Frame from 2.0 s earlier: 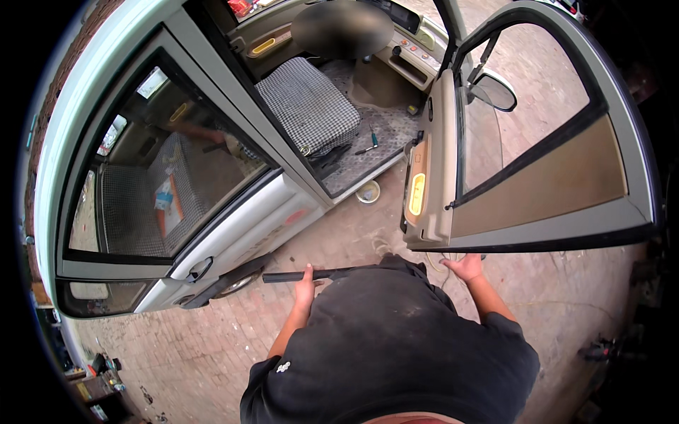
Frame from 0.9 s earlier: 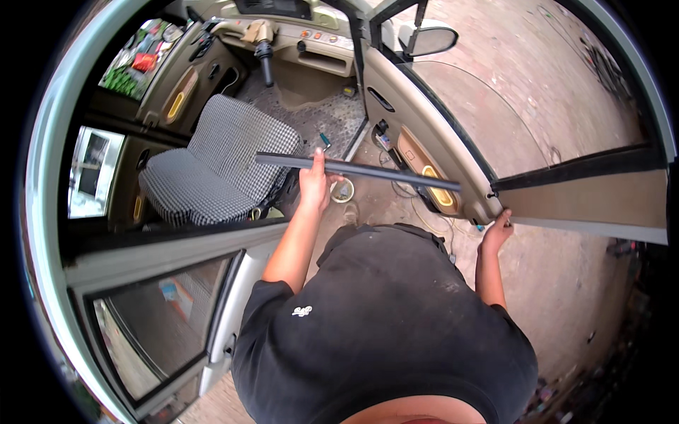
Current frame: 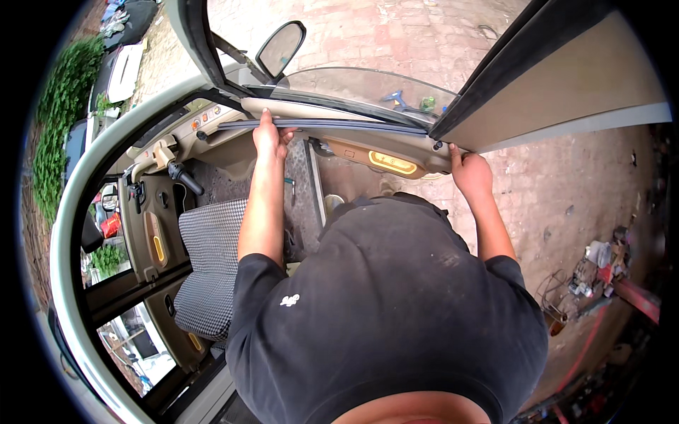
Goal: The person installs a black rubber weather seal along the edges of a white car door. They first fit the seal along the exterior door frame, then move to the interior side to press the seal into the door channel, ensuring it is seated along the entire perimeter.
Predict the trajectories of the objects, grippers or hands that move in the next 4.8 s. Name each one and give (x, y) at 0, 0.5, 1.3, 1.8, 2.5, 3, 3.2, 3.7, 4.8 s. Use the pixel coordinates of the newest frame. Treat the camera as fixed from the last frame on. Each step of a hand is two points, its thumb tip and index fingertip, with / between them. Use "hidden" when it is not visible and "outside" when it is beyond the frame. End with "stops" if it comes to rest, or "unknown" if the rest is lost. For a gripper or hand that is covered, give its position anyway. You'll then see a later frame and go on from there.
black rubber seal strip: (320, 124) (328, 115) (321, 135) (329, 139) (338, 129) (340, 124) (339, 122) (337, 120) (337, 113)
car door with beige inner panel: (350, 119) (335, 128) stops
left hand: (267, 109)/(279, 112) (269, 96)/(287, 101) (264, 124)/(286, 121) (279, 121)/(300, 122) (296, 109)/(317, 116) (303, 104)/(310, 122) (302, 103)/(309, 118) stops
right hand: (453, 144)/(462, 169) (412, 165)/(419, 171) (427, 160)/(423, 159) (440, 168)/(431, 177) (436, 173)/(428, 174) (436, 173)/(431, 166) (433, 171)/(430, 164) (430, 166)/(435, 160) (441, 157)/(444, 150)

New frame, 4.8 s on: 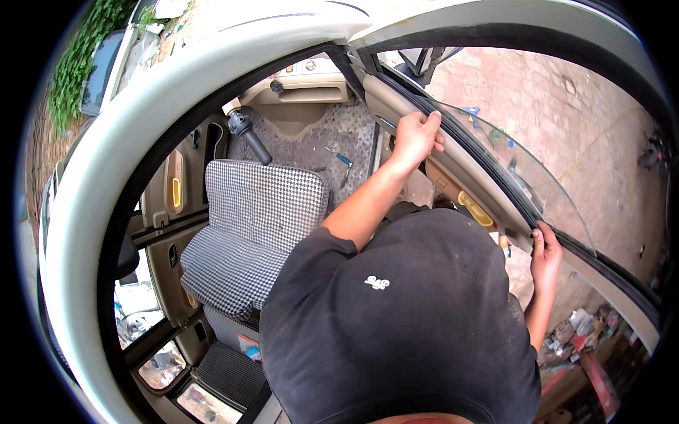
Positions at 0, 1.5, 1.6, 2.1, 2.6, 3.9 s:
left hand: (437, 113)/(438, 129) (427, 107)/(415, 112) (425, 107)/(415, 112) (419, 109)/(413, 113) (416, 108)/(414, 114) (421, 116)/(419, 119)
right hand: (537, 231)/(539, 223) (530, 218)/(541, 211) (529, 219)/(539, 212) (521, 223)/(528, 216) (519, 223)/(525, 218) (529, 226)/(533, 221)

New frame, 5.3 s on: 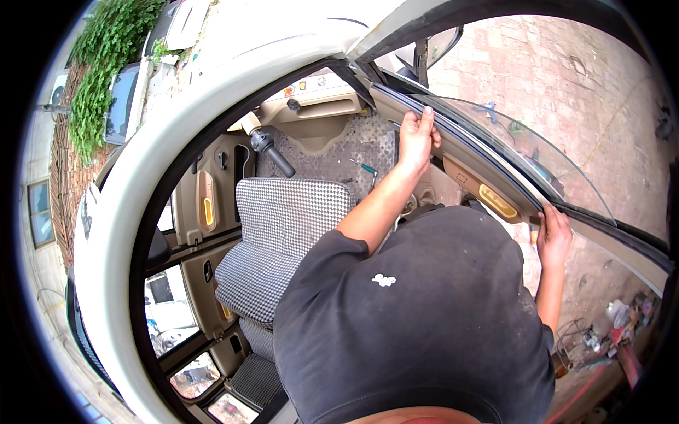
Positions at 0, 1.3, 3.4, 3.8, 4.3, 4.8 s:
black rubber seal strip: (467, 141) (505, 175) (479, 148) (458, 152) (434, 166) (389, 187)
left hand: (427, 108)/(428, 119) (490, 178)/(530, 170) (485, 163)/(518, 172) (491, 170)/(519, 175) (457, 191)/(488, 189) (410, 191)/(430, 176)
right hand: (544, 215)/(546, 204) (553, 223)/(565, 223) (528, 225)/(531, 234) (523, 213)/(528, 218) (526, 206)/(536, 209) (532, 198)/(541, 205)

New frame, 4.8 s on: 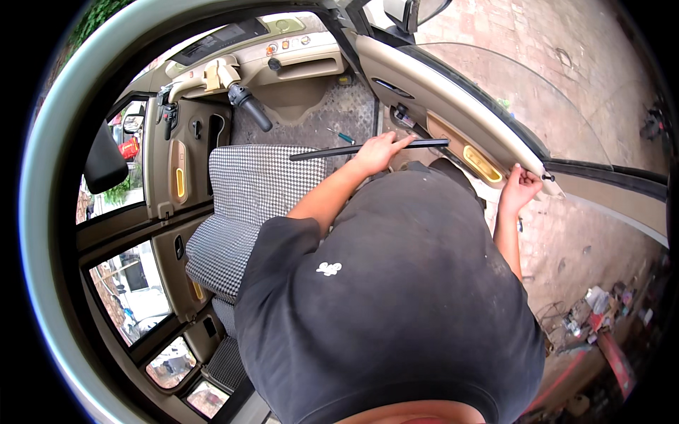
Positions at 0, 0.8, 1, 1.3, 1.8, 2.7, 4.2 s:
black rubber seal strip: (369, 148) (332, 188) (333, 187) (331, 187) (333, 187) (363, 145) (429, 102)
left hand: (391, 153)/(412, 137) (353, 183)/(362, 171) (358, 183)/(367, 172) (355, 183)/(366, 172) (357, 184)/(367, 172) (376, 149)/(386, 129) (452, 113)/(473, 97)
right hand: (518, 164)/(526, 172) (521, 164)/(529, 172) (521, 164)/(529, 172) (521, 164)/(529, 171) (520, 163)/(527, 170) (493, 143)/(506, 126) (495, 144)/(510, 132)

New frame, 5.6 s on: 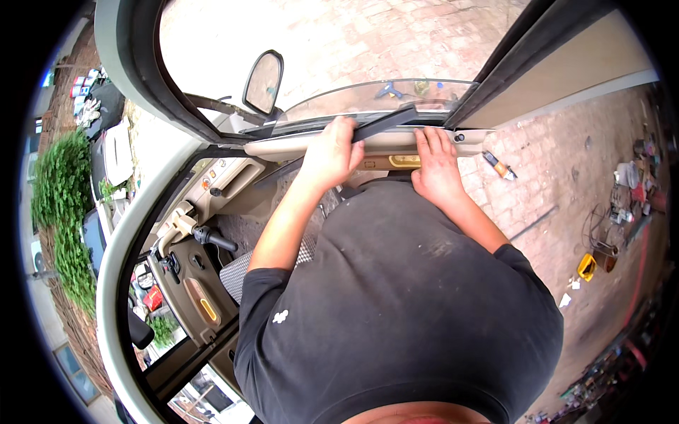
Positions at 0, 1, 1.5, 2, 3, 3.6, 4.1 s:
black rubber seal strip: (331, 143) (345, 136) (341, 140) (334, 140) (348, 135) stops
left hand: (359, 144)/(354, 123) (365, 145)/(380, 126) (365, 145)/(384, 128) (361, 145)/(387, 130) (368, 140)/(389, 125) (374, 141)/(392, 128) (368, 143)/(387, 127)
right hand: (421, 168)/(420, 130) (416, 169)/(416, 135) (417, 166)/(417, 136) (418, 165)/(417, 133) (415, 165)/(414, 133) (415, 167)/(414, 136) (405, 166)/(408, 137)

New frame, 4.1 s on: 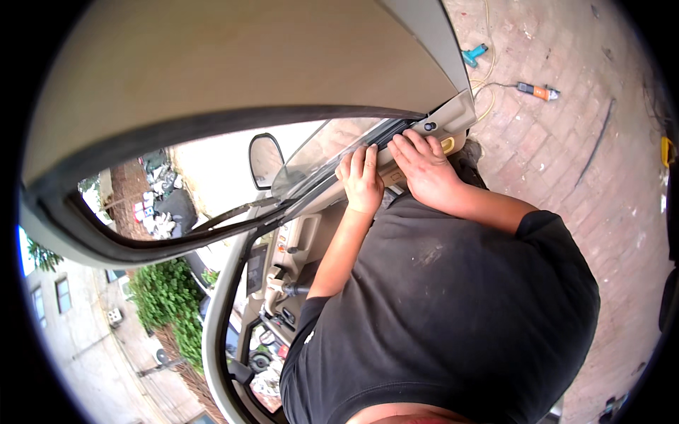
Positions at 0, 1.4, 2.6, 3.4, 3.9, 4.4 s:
left hand: (369, 167)/(373, 146) (370, 162)/(371, 146) (293, 205)/(290, 207) (302, 194)/(294, 203) (310, 191)/(286, 211) (363, 187)/(343, 173)
right hand: (410, 170)/(395, 144) (398, 173)/(387, 151) (430, 156)/(400, 128) (431, 161)/(401, 131) (428, 158)/(400, 127) (421, 156)/(398, 127)

